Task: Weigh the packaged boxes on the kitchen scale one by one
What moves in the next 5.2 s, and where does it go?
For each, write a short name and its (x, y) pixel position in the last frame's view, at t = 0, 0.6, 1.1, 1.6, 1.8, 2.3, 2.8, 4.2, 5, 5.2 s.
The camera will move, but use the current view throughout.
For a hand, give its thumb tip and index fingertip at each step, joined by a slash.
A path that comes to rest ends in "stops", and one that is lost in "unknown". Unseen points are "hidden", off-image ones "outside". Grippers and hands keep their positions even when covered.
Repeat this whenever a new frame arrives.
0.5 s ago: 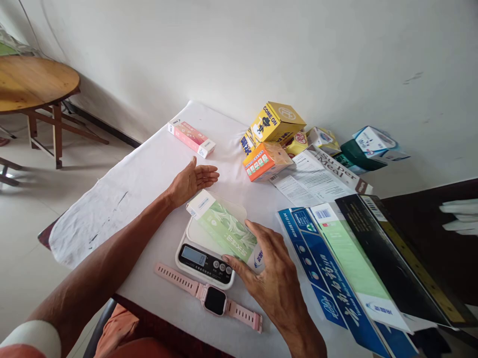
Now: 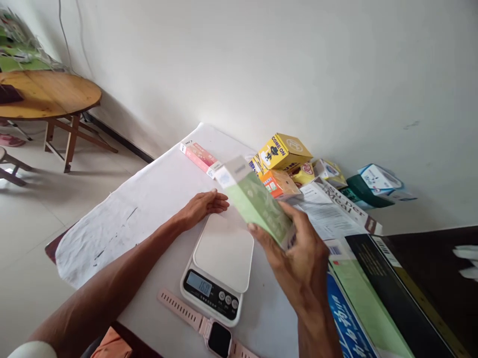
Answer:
light green toothpaste box: (255, 202) (203, 150) (213, 135) (217, 134) (216, 136) stops
black and gold toothpaste box: (400, 293) (400, 293) (400, 293) (400, 293) (400, 293) (400, 293) (416, 306) (248, 255) (221, 129) (220, 129)
left hand: (219, 187)/(227, 201) (221, 188)/(229, 201) (224, 189)/(230, 200) (225, 189)/(230, 200) (225, 189)/(230, 200) (230, 197)/(232, 205) (235, 206)/(234, 213) (217, 184)/(230, 203) stops
right hand: (253, 221)/(272, 204) (203, 166)/(214, 152) (215, 153)/(224, 139) (219, 150)/(225, 136) (219, 150)/(225, 137) (225, 175)/(236, 156) (422, 326)/outside (258, 271)/(266, 249) (225, 138)/(230, 134) (225, 137)/(230, 132)

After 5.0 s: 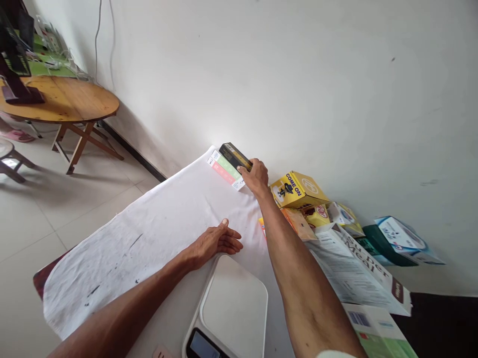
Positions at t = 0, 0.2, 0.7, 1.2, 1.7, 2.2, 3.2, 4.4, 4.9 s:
light green toothpaste box: (377, 335) (377, 335) (377, 335) outside (257, 323) (250, 318) (243, 151) stops
blue toothpaste box: outside outside outside outside outside outside hidden outside (264, 327)
left hand: (229, 218)/(241, 240) (230, 218)/(241, 239) (234, 222)/(243, 240) (237, 225)/(242, 244) (230, 218)/(242, 241) (231, 218)/(240, 241) (228, 216)/(241, 239) (246, 236)/(249, 250) (228, 217)/(242, 241)
right hand: (240, 167)/(244, 163) (239, 166)/(245, 162) (269, 251)/(280, 231) outside (260, 348)/(272, 317) (263, 349)/(276, 315) (242, 159)/(253, 153) outside outside/(293, 338)

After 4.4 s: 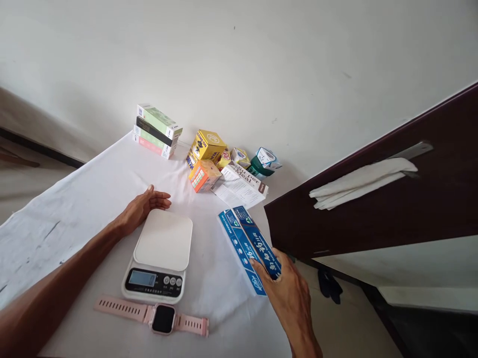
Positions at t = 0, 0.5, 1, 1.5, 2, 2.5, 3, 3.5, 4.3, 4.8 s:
blue toothpaste box: (255, 239) (179, 240) (175, 244) (144, 164) (140, 153) (144, 159) stops
blue toothpaste box: (240, 251) (240, 251) (240, 251) (240, 251) (240, 251) (240, 251) (242, 247) (173, 240) (182, 200) (138, 142)
left hand: (157, 185)/(169, 197) (143, 176)/(163, 193) (141, 176)/(161, 192) (160, 196)/(167, 207) (158, 189)/(171, 201) (161, 190)/(170, 199) (158, 189)/(168, 200) (137, 174)/(159, 188) (154, 187)/(163, 198) (152, 185)/(166, 197)
right hand: (254, 256)/(268, 250) (188, 258)/(198, 236) (186, 263)/(197, 235) (155, 179)/(165, 166) (149, 162)/(155, 154) (203, 212)/(214, 198) (241, 264)/(257, 254) (184, 261)/(193, 236) (188, 219)/(201, 199) (150, 154)/(155, 145)

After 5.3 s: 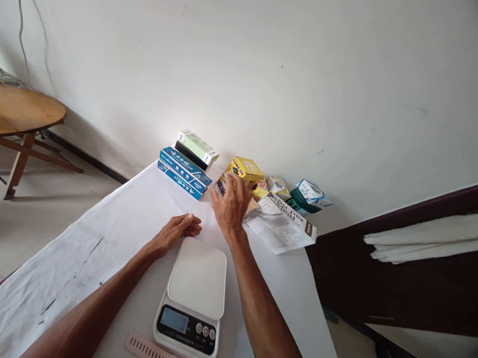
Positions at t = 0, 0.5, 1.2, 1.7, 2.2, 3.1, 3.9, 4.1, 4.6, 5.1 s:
small orange box: (251, 206) (235, 204) (250, 233) (229, 278) (225, 260) (152, 177) (161, 181) stops
white Super Meal box: (281, 224) (281, 224) (281, 224) (281, 224) (281, 224) (281, 224) (280, 225) (279, 222) (274, 228) (261, 255)
left hand: (193, 214)/(201, 224) (196, 216)/(202, 225) (205, 225)/(211, 236) (196, 217)/(207, 232) (196, 226)/(206, 238) (205, 231)/(206, 245) outside/(184, 274) (176, 344)/(178, 284) (182, 342)/(193, 282) (205, 329)/(210, 280)
right hand: (212, 185)/(223, 173) (230, 200)/(243, 193) (246, 233)/(267, 219) (221, 284)/(238, 249) (228, 262)/(241, 236) (154, 183)/(164, 163) (284, 240)/(313, 235) (284, 239)/(301, 236) (275, 244)/(291, 242) (271, 289)/(280, 260)

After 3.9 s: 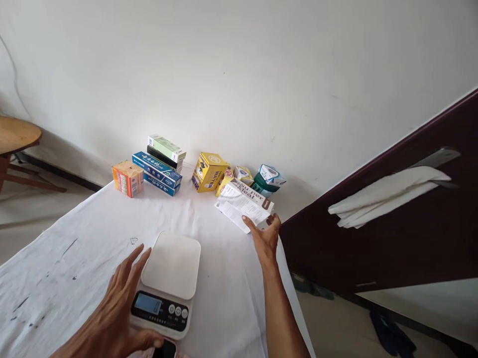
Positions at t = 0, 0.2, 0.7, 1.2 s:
white Super Meal box: (243, 206) (243, 204) (239, 209) (219, 228)
left hand: (164, 323)/(149, 251) (149, 317)/(147, 263) (156, 315)/(159, 258) (174, 299)/(175, 255)
right hand: (244, 216)/(270, 210) (246, 216)/(262, 212) (238, 221)/(254, 218) (223, 251)/(234, 230)

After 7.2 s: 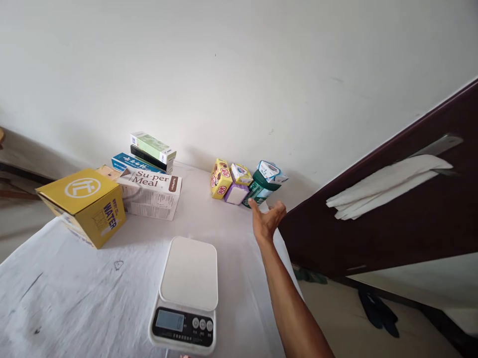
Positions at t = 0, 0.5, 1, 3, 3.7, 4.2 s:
blue and white soap box: (271, 172) (271, 173) (277, 187) (148, 174) stops
yellow and white soap box: (240, 174) (240, 174) (240, 174) (240, 174) (239, 173) (232, 212)
right hand: (249, 198)/(272, 198) (257, 178)/(287, 178) (271, 195)/(286, 186) (156, 187)/(171, 165) (235, 174)/(241, 172) (223, 222)/(239, 200)

